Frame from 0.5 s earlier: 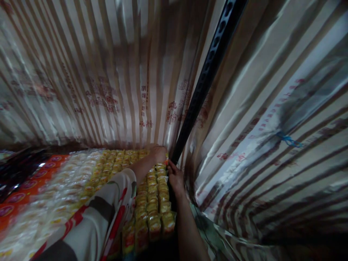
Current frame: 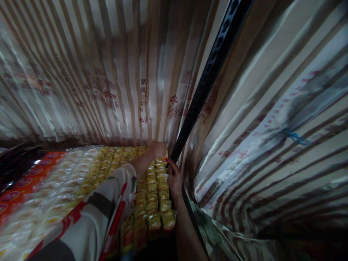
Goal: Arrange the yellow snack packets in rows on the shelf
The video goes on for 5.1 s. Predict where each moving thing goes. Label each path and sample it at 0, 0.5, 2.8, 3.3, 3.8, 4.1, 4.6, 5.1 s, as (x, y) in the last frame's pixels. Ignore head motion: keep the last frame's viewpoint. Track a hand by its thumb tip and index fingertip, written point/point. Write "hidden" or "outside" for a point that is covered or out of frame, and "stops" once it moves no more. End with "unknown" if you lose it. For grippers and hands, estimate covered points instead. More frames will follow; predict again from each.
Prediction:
yellow snack packet: hidden hidden hidden hidden hidden outside outside (161, 260)

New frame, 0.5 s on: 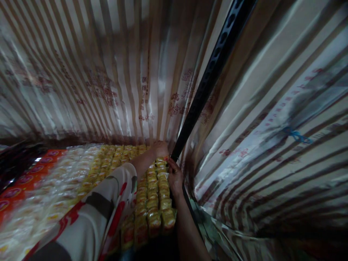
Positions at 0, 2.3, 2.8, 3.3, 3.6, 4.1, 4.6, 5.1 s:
yellow snack packet: hidden hidden hidden hidden outside outside (161, 255) (178, 172)

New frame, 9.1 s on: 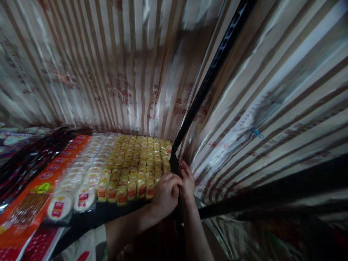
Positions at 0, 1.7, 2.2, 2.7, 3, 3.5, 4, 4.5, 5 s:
yellow snack packet: hidden hidden hidden hidden (136, 235) (140, 232) (175, 164) (176, 152) (171, 154)

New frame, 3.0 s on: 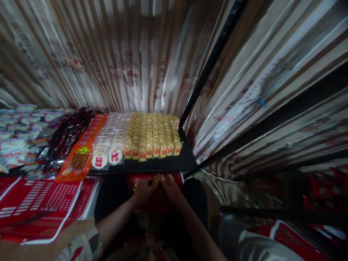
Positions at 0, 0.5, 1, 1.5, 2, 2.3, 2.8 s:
yellow snack packet: (158, 178) (163, 169) (184, 131) (184, 126) (179, 129) stops
left hand: (157, 185)/(158, 184) (159, 167)/(162, 170) (185, 131)/(185, 126) (185, 123)/(187, 120) (181, 123)/(181, 123) stops
right hand: (162, 178)/(158, 187) (171, 174)/(169, 164) (187, 135)/(187, 134) (186, 128)/(186, 126) (181, 131)/(181, 126) (181, 131)/(182, 125) (179, 131)/(178, 124)

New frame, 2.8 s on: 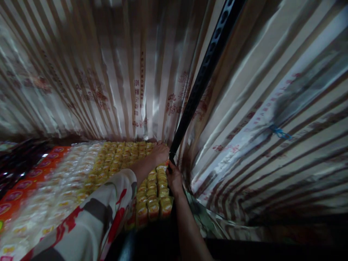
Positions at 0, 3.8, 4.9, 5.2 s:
yellow snack packet: (166, 162) (159, 172) hidden hidden
yellow snack packet: hidden outside (180, 167) (174, 165)
left hand: (166, 155)/(167, 155) outside (181, 165)/(182, 161) (173, 166)/(172, 164)
right hand: (167, 170)/(165, 159) outside unknown

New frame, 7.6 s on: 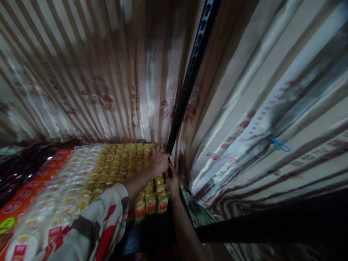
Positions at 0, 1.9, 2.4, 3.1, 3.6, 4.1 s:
yellow snack packet: (168, 168) (162, 165) (162, 165) (162, 165) (162, 165) hidden
yellow snack packet: hidden hidden hidden outside outside (170, 198)

